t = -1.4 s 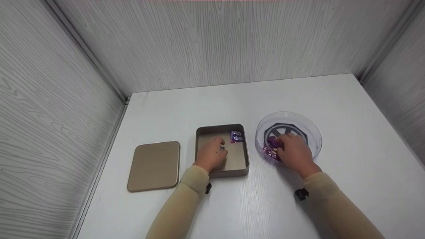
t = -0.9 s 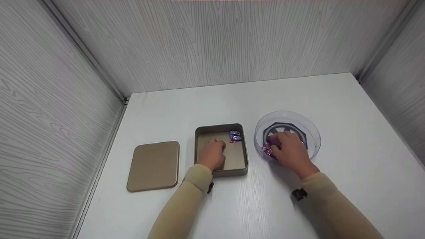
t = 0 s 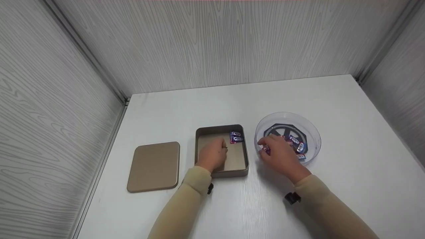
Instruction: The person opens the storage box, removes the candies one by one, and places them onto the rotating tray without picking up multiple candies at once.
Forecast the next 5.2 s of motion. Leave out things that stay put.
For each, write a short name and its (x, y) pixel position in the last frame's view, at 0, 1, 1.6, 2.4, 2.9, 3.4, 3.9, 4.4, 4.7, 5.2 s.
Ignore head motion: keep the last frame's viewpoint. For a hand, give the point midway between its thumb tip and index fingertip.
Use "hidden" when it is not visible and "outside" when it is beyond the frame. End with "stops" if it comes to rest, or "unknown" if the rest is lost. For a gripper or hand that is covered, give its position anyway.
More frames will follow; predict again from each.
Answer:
blue and purple wrapped candy: (226, 149) (252, 149) (276, 136) (275, 134) stops
purple wrapped candy: (237, 139) (237, 139) (237, 139) (238, 148) (238, 154) (242, 147) (253, 147) (267, 143) (282, 140) (283, 139)
left hand: (223, 145) (244, 142) (233, 135) (237, 141) (232, 150) (237, 142) (247, 145) (245, 144) (236, 141) (224, 139)
right hand: (257, 145) (246, 145) (276, 132) (275, 139) (269, 142) (254, 144) (247, 144) (265, 138) (282, 137) (280, 136)

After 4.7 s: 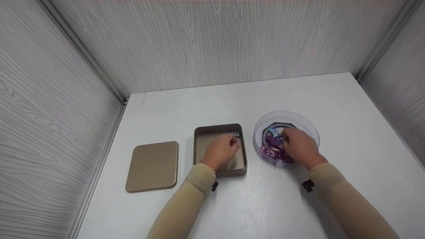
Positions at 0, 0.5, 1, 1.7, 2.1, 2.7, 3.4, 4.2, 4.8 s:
pink wrapped candy: (224, 139) (226, 139) (228, 142) (232, 145) (247, 147) (251, 145) (280, 138) (278, 139) hidden
purple wrapped candy: (235, 135) (235, 135) (235, 135) (235, 135) (235, 135) (235, 135) (235, 135) (237, 135) (234, 154)
left hand: (235, 140) (223, 138) (225, 146) (229, 142) (240, 139) (247, 139) (234, 135) (234, 138) (228, 148)
right hand: (280, 136) (279, 135) (272, 137) (255, 141) (243, 143) (249, 144) (280, 136) (274, 136) (268, 137)

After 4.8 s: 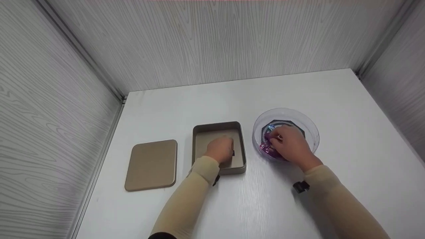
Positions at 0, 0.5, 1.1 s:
purple wrapped candy: (233, 152) (233, 142) (249, 143)
left hand: (227, 146) (228, 136) (243, 140)
right hand: (267, 135) (254, 138) (245, 142)

